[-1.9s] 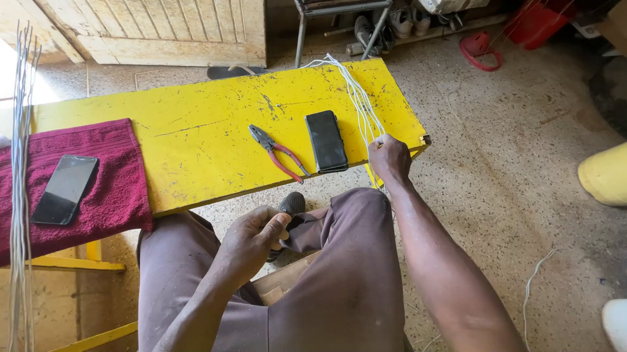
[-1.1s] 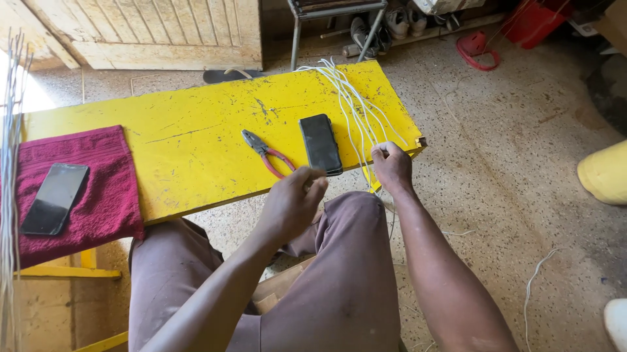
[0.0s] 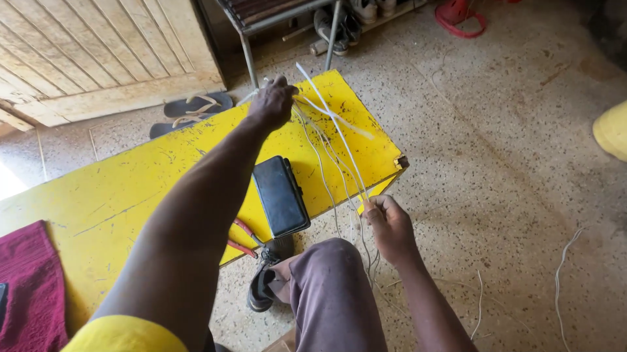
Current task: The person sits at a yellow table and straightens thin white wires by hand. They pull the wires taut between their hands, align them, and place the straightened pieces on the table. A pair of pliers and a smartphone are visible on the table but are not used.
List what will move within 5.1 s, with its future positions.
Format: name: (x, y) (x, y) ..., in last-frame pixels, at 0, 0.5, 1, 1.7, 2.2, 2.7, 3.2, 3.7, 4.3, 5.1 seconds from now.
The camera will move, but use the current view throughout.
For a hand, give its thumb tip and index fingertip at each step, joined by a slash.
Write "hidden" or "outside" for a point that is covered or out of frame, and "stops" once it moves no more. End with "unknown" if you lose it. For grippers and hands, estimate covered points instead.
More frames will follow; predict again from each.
single thin white wire: (366, 196) (418, 194) (494, 214) (453, 259) (427, 264) outside outside (249, 351) outside outside
bunch of bent white wires: (328, 147) (330, 156) (330, 154) (339, 153) (331, 150) stops
left hand: (291, 102)/(297, 96) (297, 86)/(300, 84) (383, 233)/(387, 226) (383, 237)/(382, 231) (363, 195)/(361, 183) (159, 213)/(179, 237) (99, 245)/(125, 276) (112, 218)/(130, 247) (75, 224)/(103, 244) (62, 245)/(102, 264)
right hand: (367, 206)/(363, 213) (414, 203)/(408, 202) (490, 220)/(485, 220) (452, 263)/(445, 263) (428, 272)/(416, 266) outside outside outside/(266, 346) outside outside

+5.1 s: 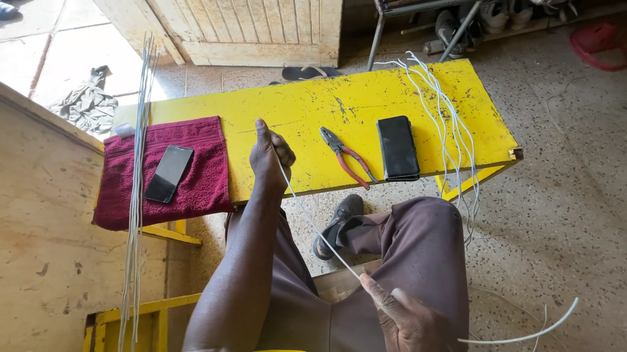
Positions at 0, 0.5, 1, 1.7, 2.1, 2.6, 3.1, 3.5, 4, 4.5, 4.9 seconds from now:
single thin white wire: (367, 284) (354, 275) (345, 258) (337, 235) (310, 222) (299, 224) (283, 194) (270, 194) (278, 185) (273, 170) (285, 150)
left hand: (258, 121)/(276, 143) (236, 122)/(257, 143) (263, 144)/(280, 165) (272, 147)/(299, 167) (236, 124)/(254, 155) (243, 129)/(269, 153) (238, 120)/(255, 147) (233, 120)/(250, 139) (259, 122)/(266, 153) (256, 129)/(267, 149) (279, 139)/(291, 162)
right hand: (375, 304)/(366, 274) (362, 289)/(343, 259) (362, 275)/(338, 239) (345, 258)/(339, 229) (389, 271)/(380, 252) (371, 291)/(347, 263) (396, 280)/(382, 250) (352, 323)/(334, 287) (356, 295)/(341, 270) (338, 299)/(323, 268) (339, 260)/(326, 234)

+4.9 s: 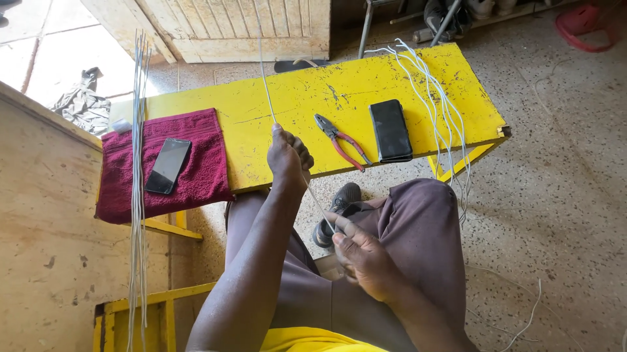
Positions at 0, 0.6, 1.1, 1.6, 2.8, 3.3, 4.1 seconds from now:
single thin white wire: (280, 135) (299, 135) (305, 133) (287, 129) (256, 131) (263, 134) (266, 119)
left hand: (274, 125)/(286, 147) (297, 135)/(310, 158) (304, 133)/(312, 157) (288, 131)/(302, 154) (229, 93)/(250, 107) (237, 97)/(254, 114) (253, 102)/(269, 121)
right hand: (337, 237)/(324, 215) (333, 221)/(325, 199) (332, 224)/(324, 204) (336, 224)/(331, 217) (338, 267)/(325, 238) stops

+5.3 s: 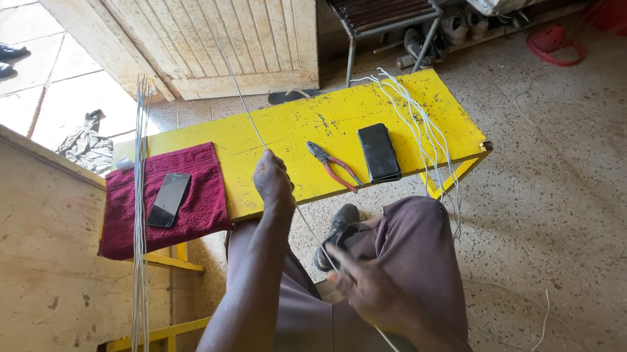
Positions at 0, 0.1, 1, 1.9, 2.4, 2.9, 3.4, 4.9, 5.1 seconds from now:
single thin white wire: (293, 201) (304, 200) (281, 188) (307, 233) (320, 226) (319, 231) (319, 239) (314, 244) (314, 244)
left hand: (265, 153)/(280, 167) (281, 161)/(296, 173) (236, 131)/(252, 159) (233, 134)/(250, 149) (235, 137)/(258, 152) (237, 140)/(261, 157) (209, 126)/(237, 129) (210, 116)/(224, 142) (206, 116)/(221, 139)
right hand: (330, 274)/(327, 242) (327, 246)/(323, 223) (329, 265)/(315, 230) (326, 272)/(318, 239) (327, 244)/(316, 219) (325, 252)/(317, 223) (336, 267)/(321, 241) (350, 292)/(335, 264) (347, 296)/(331, 269)

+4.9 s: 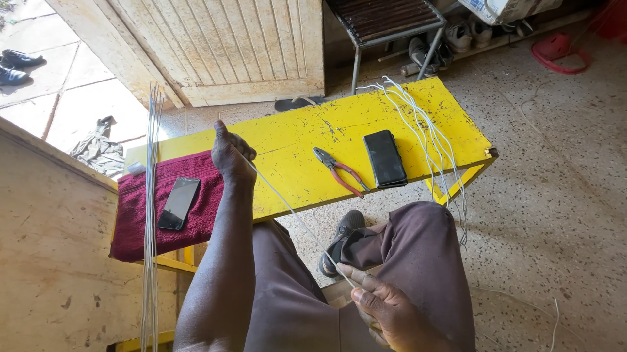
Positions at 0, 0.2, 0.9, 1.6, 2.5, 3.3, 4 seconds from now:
single thin white wire: (319, 246) (320, 246) (331, 230) (319, 228) (296, 179) (291, 177) (301, 188)
left hand: (219, 122)/(233, 147) (215, 121)/(229, 144) (261, 141)/(285, 155) (217, 136)/(235, 147) (285, 162)/(303, 183) (275, 150)/(288, 174) (278, 150)/(295, 164)
right hand: (355, 294)/(340, 267) (352, 298)/(337, 271) (348, 258)/(334, 233) (396, 298)/(374, 283) (356, 267)/(342, 244) (347, 276)/(335, 254) (370, 280)/(357, 258)

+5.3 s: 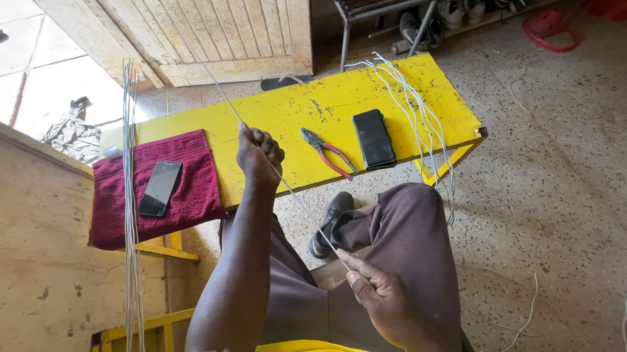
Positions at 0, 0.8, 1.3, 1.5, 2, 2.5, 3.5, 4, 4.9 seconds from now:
single thin white wire: (266, 159) (288, 167) (292, 162) (297, 165) (288, 169) (287, 165) (279, 165) (281, 161) (290, 184)
left hand: (240, 124)/(258, 139) (259, 126)/(277, 142) (282, 150)/(300, 170) (288, 148)/(300, 172) (271, 150)/(284, 166) (275, 140)/(281, 163) (272, 151)/(286, 165) (265, 146)/(285, 164) (264, 146)/(283, 158)
right hand: (350, 276)/(337, 253) (359, 258)/(344, 246) (351, 253)/(340, 244) (346, 258)/(335, 251) (359, 256)/(348, 246) (359, 255)/(369, 298) (347, 268)/(330, 253) (335, 270)/(327, 244) (342, 278)/(332, 249)

